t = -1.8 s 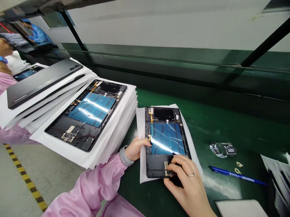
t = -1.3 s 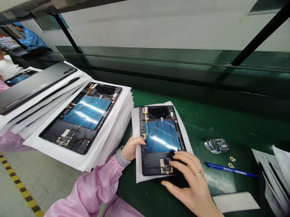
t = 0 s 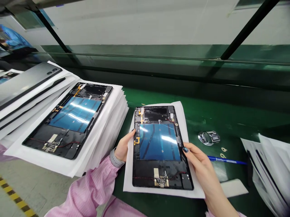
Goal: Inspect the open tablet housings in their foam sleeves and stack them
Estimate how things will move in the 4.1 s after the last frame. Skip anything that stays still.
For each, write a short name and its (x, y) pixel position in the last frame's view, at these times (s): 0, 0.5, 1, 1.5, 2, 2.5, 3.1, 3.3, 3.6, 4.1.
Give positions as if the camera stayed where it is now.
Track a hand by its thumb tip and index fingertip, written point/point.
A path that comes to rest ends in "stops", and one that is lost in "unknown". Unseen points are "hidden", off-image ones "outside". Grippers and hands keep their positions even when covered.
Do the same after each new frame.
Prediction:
open black tablet housing with blue film on white foam sleeve: (159, 145) (160, 148) (163, 155) (172, 157) (175, 156) (174, 157) (175, 158) (176, 158) (176, 160) (177, 160)
left hand: (138, 130)/(146, 134) (139, 132)/(149, 136) (140, 135)/(152, 139) (145, 139)/(152, 138) (148, 148)/(152, 143) (143, 148)/(147, 145) (147, 149)/(149, 144) (148, 148)/(149, 143) (149, 149)/(149, 145) (149, 150)/(150, 149)
right hand: (183, 148)/(178, 146) (186, 147)/(186, 131) (182, 149)/(180, 148) (189, 150)/(189, 148) (192, 152)/(192, 149) (191, 152)/(189, 147) (193, 154)/(192, 150) (194, 155)/(193, 149) (196, 158)/(198, 154) unknown

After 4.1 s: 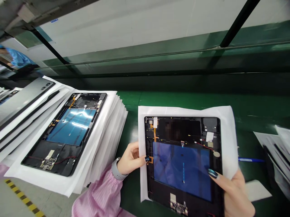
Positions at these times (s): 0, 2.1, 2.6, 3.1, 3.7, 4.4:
open black tablet housing with blue film on white foam sleeve: (182, 167) (168, 183) (174, 180) (179, 192) (179, 193) (178, 196)
black tweezers: hidden hidden hidden (166, 153) (167, 148) (159, 144)
left hand: (151, 158)/(152, 156) (143, 173)/(154, 157) (148, 169)/(155, 154) (155, 174)/(162, 156) (156, 176)/(167, 159) (157, 175)/(166, 156)

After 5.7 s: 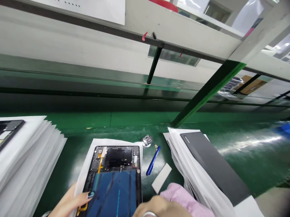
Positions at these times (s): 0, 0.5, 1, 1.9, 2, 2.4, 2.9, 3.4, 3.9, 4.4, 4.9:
open black tablet housing with blue film on white foam sleeve: hidden hidden (111, 193) (102, 187) (103, 188) (103, 183) (102, 179) (104, 178) (103, 175) (105, 177) (104, 179)
black tweezers: hidden hidden (153, 136) (126, 144) (126, 144) (126, 145) (124, 140) (123, 139) (121, 138) (122, 139) (124, 142)

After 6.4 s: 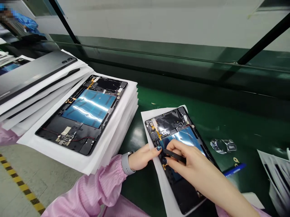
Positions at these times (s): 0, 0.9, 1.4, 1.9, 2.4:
open black tablet housing with blue film on white foam sleeve: (181, 154) (184, 150) (186, 149) (190, 150) (190, 151)
left hand: (160, 147)/(172, 144) (160, 150)/(163, 158) (162, 149)/(168, 148) (162, 151)/(168, 151) (162, 150)/(166, 152)
right hand: (169, 157)/(171, 161) (170, 159)/(174, 163) (171, 157)/(178, 162) (172, 159)/(174, 163) (173, 161)/(176, 164)

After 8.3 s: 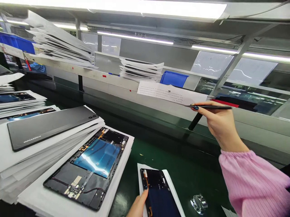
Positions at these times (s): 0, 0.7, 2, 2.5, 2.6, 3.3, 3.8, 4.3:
open black tablet housing with blue film on white foam sleeve: hidden (164, 190) (169, 196) (164, 191) (165, 194) (161, 215) outside outside
black tweezers: (209, 107) (169, 191) (180, 207) outside outside outside (193, 214) (192, 210)
right hand: (193, 108)/(196, 105) (159, 193)/(159, 193) (166, 195)/(157, 187) outside/(145, 211) outside/(153, 205) (195, 212)/(186, 207) (184, 215)/(177, 215) outside

